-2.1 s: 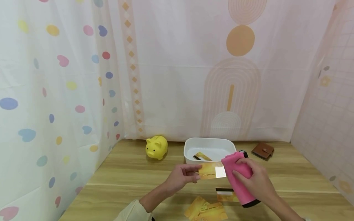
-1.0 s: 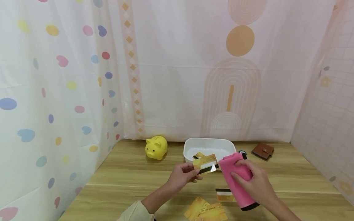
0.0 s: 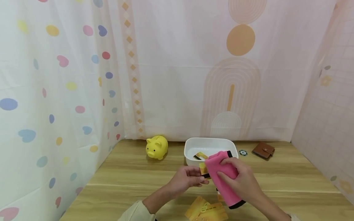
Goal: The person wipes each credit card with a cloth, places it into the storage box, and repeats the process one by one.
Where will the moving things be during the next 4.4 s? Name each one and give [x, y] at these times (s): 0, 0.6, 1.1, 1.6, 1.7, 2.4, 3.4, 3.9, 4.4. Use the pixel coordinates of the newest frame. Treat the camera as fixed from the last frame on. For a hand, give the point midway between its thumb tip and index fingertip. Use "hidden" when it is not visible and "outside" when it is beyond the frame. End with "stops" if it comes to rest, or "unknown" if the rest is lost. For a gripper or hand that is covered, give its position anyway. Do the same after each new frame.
pink cloth with black trim: [224, 179] [218, 180] [220, 180] [224, 179] [224, 179] [227, 176] [234, 174] stops
gold credit card: [205, 169] [201, 174] [204, 176] [206, 172] [206, 172] [207, 169] [208, 166] [203, 161] [200, 155]
left hand: [197, 175] [198, 178] [197, 178] [196, 177] [196, 177] [192, 174] [191, 171] [190, 167] [187, 159]
right hand: [211, 168] [204, 170] [207, 170] [211, 169] [211, 169] [214, 166] [220, 163] stops

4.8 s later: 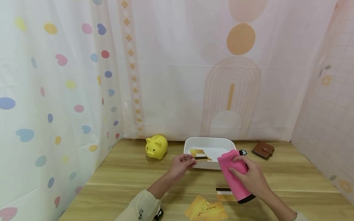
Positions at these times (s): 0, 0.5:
gold credit card: [199, 155] [206, 154]

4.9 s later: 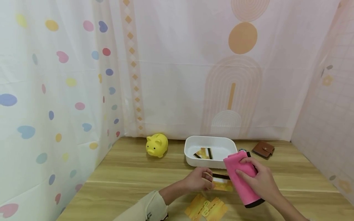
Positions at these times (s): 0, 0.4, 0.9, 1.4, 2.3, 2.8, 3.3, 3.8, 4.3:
pink cloth with black trim: [243, 179] [239, 181] [234, 183] [229, 183] [229, 182] [233, 181] [237, 180] [238, 178] [241, 178]
gold credit card: [222, 182] [219, 176] [215, 176] [213, 178] [214, 179] [215, 176] [217, 175] [217, 173] [217, 171]
left hand: [206, 180] [205, 174] [205, 175] [206, 175] [206, 174] [205, 175] [203, 175] [202, 173] [200, 172]
right hand: [229, 167] [225, 168] [219, 171] [215, 171] [216, 171] [219, 169] [223, 168] [225, 167] [227, 166]

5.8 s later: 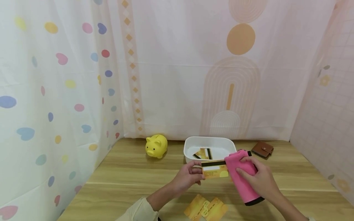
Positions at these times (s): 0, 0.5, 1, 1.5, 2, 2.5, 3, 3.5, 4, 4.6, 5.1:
pink cloth with black trim: [244, 177] [244, 178] [245, 178] [244, 179] [244, 180] [244, 179] [242, 181] [240, 181] [235, 180] [228, 180] [226, 182]
gold credit card: [215, 169] [216, 168] [215, 169] [214, 181] [212, 180] [213, 169] [213, 169] [212, 168] [210, 168] [209, 171] [209, 175]
left hand: [196, 170] [194, 166] [197, 169] [198, 171] [196, 168] [195, 168] [196, 171] [197, 171] [200, 172] [201, 175] [201, 178]
right hand: [230, 165] [230, 165] [230, 165] [230, 167] [230, 167] [230, 167] [229, 167] [225, 169] [221, 168] [215, 168] [212, 170]

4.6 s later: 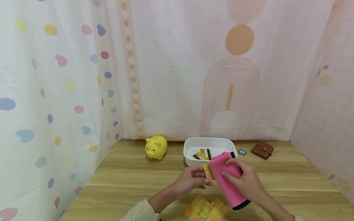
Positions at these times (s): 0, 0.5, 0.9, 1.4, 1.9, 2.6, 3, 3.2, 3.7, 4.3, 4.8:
pink cloth with black trim: [228, 180] [226, 183] [224, 184] [225, 182] [229, 182] [234, 181] [236, 181] [238, 180] [240, 182] stops
gold credit card: [209, 172] [209, 175] [208, 178] [208, 176] [210, 174] [211, 172] [212, 171] [212, 170] [207, 162] [201, 153] [202, 160]
left hand: [201, 176] [201, 179] [203, 178] [202, 178] [200, 177] [197, 177] [195, 174] [195, 173] [191, 166] [188, 157] [189, 158]
right hand: [215, 169] [212, 171] [209, 172] [212, 171] [216, 169] [220, 169] [222, 169] [224, 169] [226, 169] stops

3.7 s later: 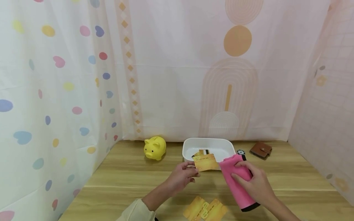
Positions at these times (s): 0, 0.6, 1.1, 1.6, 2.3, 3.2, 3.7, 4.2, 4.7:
gold credit card: [206, 163] [200, 154] [201, 160] hidden hidden hidden hidden hidden hidden
gold credit card: [195, 209] [195, 209] [195, 209] [195, 209] [195, 210] [198, 207] [198, 201] stops
left hand: [190, 166] [187, 158] [188, 159] [191, 171] [190, 199] [186, 211] [183, 197] [181, 198] [182, 199]

